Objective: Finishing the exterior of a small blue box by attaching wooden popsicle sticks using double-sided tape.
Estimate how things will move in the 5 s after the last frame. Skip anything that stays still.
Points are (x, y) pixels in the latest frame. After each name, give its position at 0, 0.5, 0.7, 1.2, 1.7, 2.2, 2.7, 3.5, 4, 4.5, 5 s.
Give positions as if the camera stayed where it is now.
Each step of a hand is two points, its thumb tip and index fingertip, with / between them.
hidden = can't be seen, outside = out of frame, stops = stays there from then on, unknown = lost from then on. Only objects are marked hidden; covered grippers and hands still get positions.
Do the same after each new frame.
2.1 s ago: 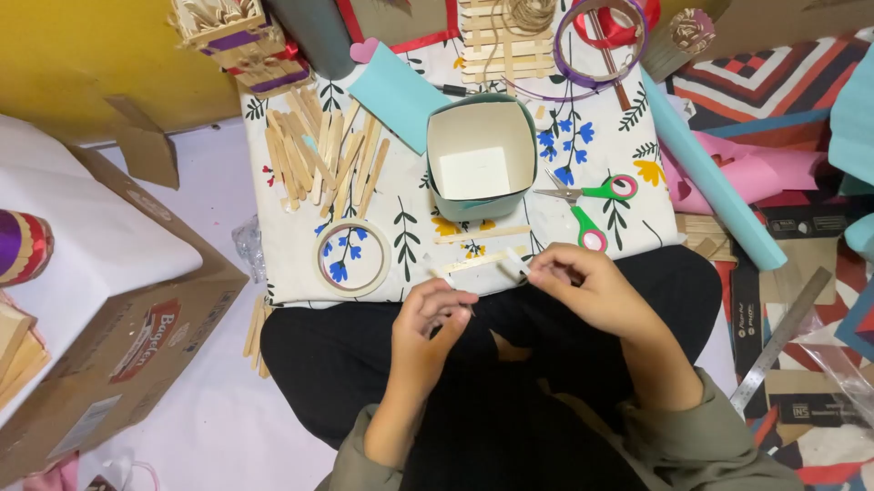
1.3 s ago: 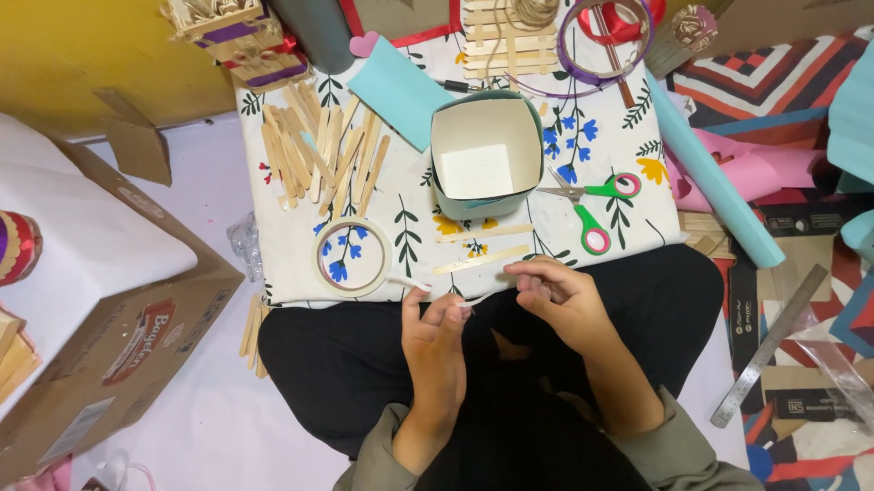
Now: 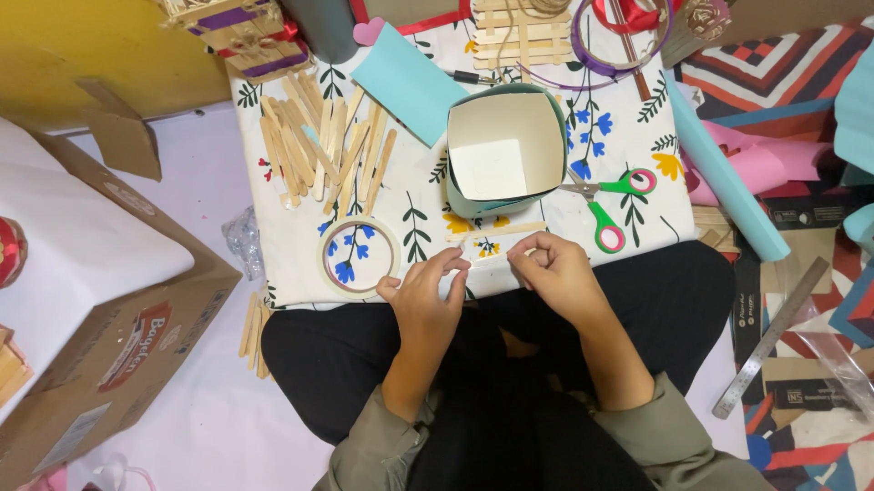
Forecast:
strip of double-sided tape: hidden hidden hidden hidden (482, 272) (506, 289) (493, 237) stops
left hand: (464, 266)/(462, 249) (463, 267)/(481, 260) (459, 268)/(485, 257) (457, 267)/(486, 256) (502, 332)/(504, 284) (501, 327)/(518, 282) (452, 261)/(471, 243) (451, 259)/(481, 238) (453, 257)/(480, 235) (447, 259)/(475, 238) (446, 262)/(474, 240)
right hand: (514, 257)/(509, 257) (515, 257)/(513, 258) (514, 255)/(513, 258) (508, 257)/(527, 260) (539, 278)/(529, 269) (523, 288)/(521, 290) (527, 246)/(523, 243) (526, 244)/(521, 239) (526, 241)/(526, 238) (526, 241)/(521, 238) (528, 239)/(519, 238)

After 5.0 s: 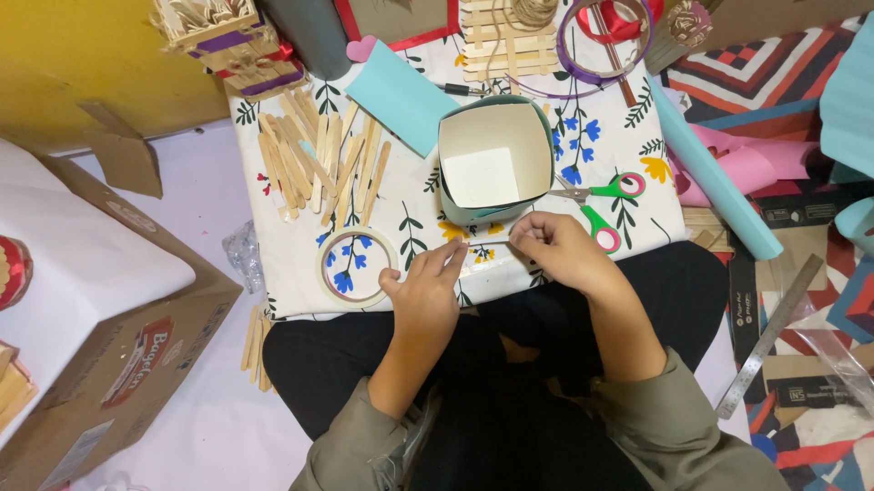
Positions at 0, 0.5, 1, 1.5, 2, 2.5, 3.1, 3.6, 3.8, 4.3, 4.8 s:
wooden popsicle stick: (489, 239) (489, 239) (489, 239) (489, 239) (489, 239) (489, 239) (492, 243) (506, 296) (498, 318) (506, 338) (514, 346)
strip of double-sided tape: (488, 241) (486, 239) (486, 239) (487, 238) (489, 235) (484, 233) (498, 264) (513, 297) (507, 319) (499, 330) (500, 330)
left hand: (440, 270)/(466, 247) (438, 268)/(467, 243) (446, 266)/(472, 241) (447, 264)/(472, 240) (438, 278)/(466, 235) (440, 277)/(464, 238) (478, 248)/(472, 246) (485, 314)/(480, 285) (498, 338)/(504, 310) (516, 355)/(505, 311) (519, 366)/(506, 334)
right hand: (520, 244)/(511, 244) (516, 246)/(511, 244) (514, 245)/(514, 243) (512, 243)/(517, 243) (525, 228)/(532, 227) (513, 231)/(527, 223) (522, 246)/(522, 238) (557, 302)/(543, 300) (549, 323)/(535, 325) (542, 347)/(584, 357) (523, 351)/(558, 364)

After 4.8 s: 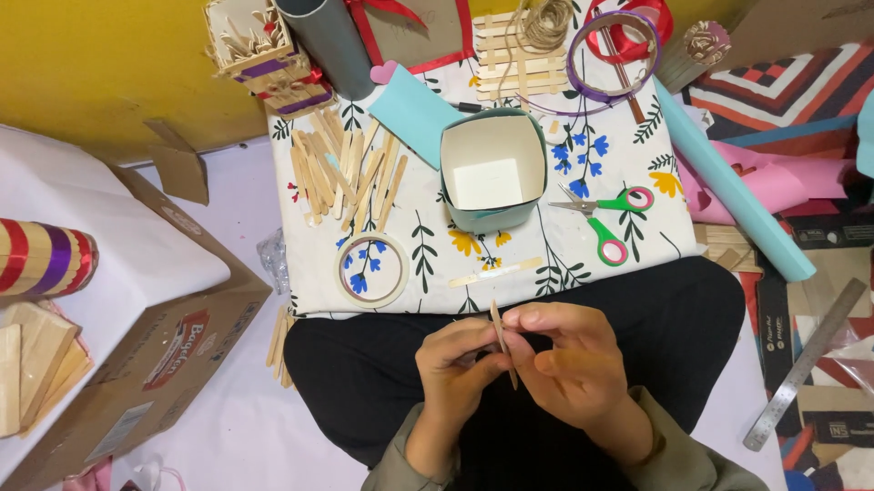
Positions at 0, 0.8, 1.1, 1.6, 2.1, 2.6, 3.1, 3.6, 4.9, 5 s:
small blue box: (493, 169) (493, 169) (493, 169) (493, 169) (493, 169) (482, 146) (478, 223) stops
wooden popsicle stick: (503, 342) (495, 337) (470, 309) (465, 294) (508, 280) (595, 247) (558, 244) (537, 247) (483, 248) (482, 248)
left hand: (513, 365)/(501, 334) (498, 352)/(488, 319) (465, 313)/(466, 288) (470, 296)/(462, 285) (524, 289)/(500, 264) (464, 195)/(455, 196) (446, 251)/(442, 229) (474, 264)/(435, 226) (460, 268)/(453, 239) (460, 268)/(453, 239)
right hand: (511, 347)/(540, 358) (512, 352)/(543, 353) (529, 369)/(553, 362) (533, 285)/(536, 268) (534, 290)/(537, 289) (634, 248)/(631, 241) (585, 240)/(579, 240) (576, 241)/(572, 241) (541, 227)/(565, 214) (540, 229)/(563, 214)

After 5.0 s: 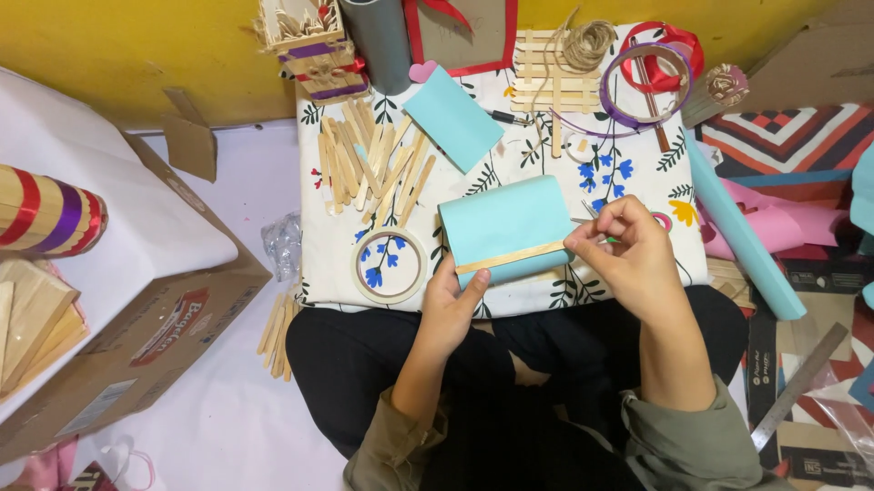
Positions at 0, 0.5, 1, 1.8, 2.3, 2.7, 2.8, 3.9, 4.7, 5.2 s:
right hand: (571, 243)/(598, 230) (594, 231)/(608, 215) (564, 247)/(561, 244) (585, 236)/(607, 218) (578, 239)/(601, 218) (578, 238)/(599, 219) (577, 239)/(599, 220) (578, 225)/(583, 216) (561, 240)/(571, 200) (515, 256)/(560, 174)

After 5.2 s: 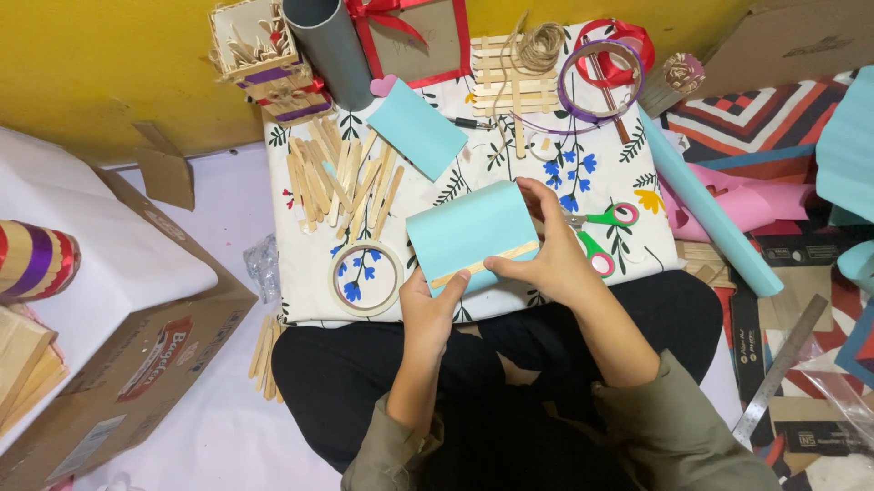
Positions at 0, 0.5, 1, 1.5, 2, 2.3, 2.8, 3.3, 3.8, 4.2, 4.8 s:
small blue box: (474, 237) (476, 241) (475, 205) (477, 215) stops
wooden popsicle stick: (482, 266) (486, 267) (482, 221) (486, 231) stops
wooden popsicle stick: hidden (501, 285) (486, 280) (483, 283) (459, 315) (460, 328) (497, 353) stops
strip of double-sided tape: hidden hidden (485, 280) (478, 298) (470, 318) (470, 330) hidden hidden hidden hidden hidden
left hand: (465, 276)/(457, 266) (467, 278)/(459, 270) (457, 231)/(445, 218) (387, 277)/(385, 269) (478, 326)/(482, 307) (479, 338)/(480, 314) (508, 367)/(512, 353) (512, 376)/(515, 368) (511, 376)/(516, 366) (510, 378)/(515, 365) (506, 371)/(510, 378)
right hand: (481, 262)/(518, 179) (571, 223)/(586, 173) (519, 280)/(519, 269) (522, 277)/(525, 275) (498, 338)/(504, 332) (503, 350)/(509, 344) (506, 356)/(534, 369) (511, 365)/(526, 376) (511, 367)/(523, 375) (510, 369)/(524, 378) (507, 379)/(522, 385)

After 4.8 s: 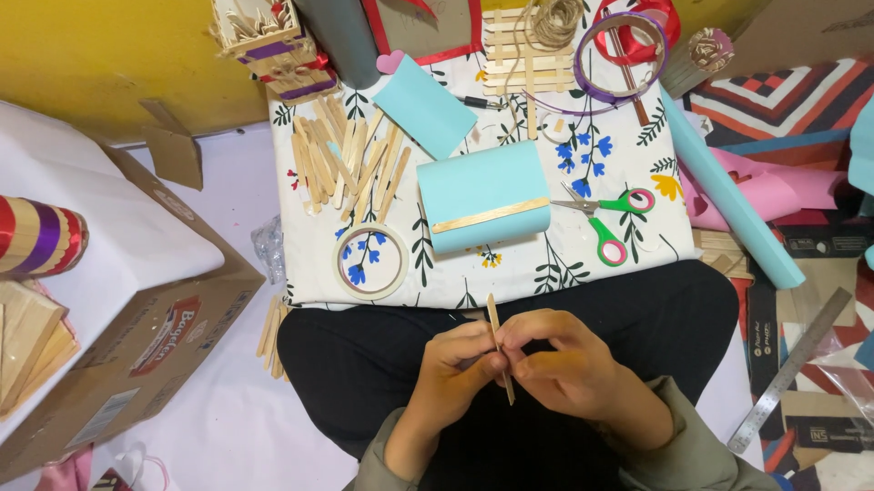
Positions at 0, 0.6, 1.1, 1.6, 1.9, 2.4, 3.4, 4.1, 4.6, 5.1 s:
wooden popsicle stick: (500, 348) (499, 357) (497, 357) (496, 359) (496, 359) (499, 364) (499, 339) (433, 299) (460, 308) (502, 236)
strip of double-sided tape: hidden hidden hidden hidden (498, 344) (502, 352) (500, 332) (576, 262) hidden hidden
left hand: (508, 359)/(512, 367) (506, 358)/(511, 372) (500, 357)/(516, 344) (501, 353)/(503, 376) (500, 353)/(501, 377) (503, 356)/(505, 381) (503, 342)/(515, 344) (420, 299)/(433, 279) (445, 308)/(458, 290) (425, 250)/(416, 234)
right hand: (509, 368)/(524, 375) (502, 348)/(506, 319) (514, 332)/(515, 304) (504, 342)/(512, 316) (501, 336)/(521, 321) (508, 345)/(515, 314) (508, 329)/(509, 315) (603, 263)/(597, 271) (517, 317)/(517, 317) (557, 229)/(554, 229)

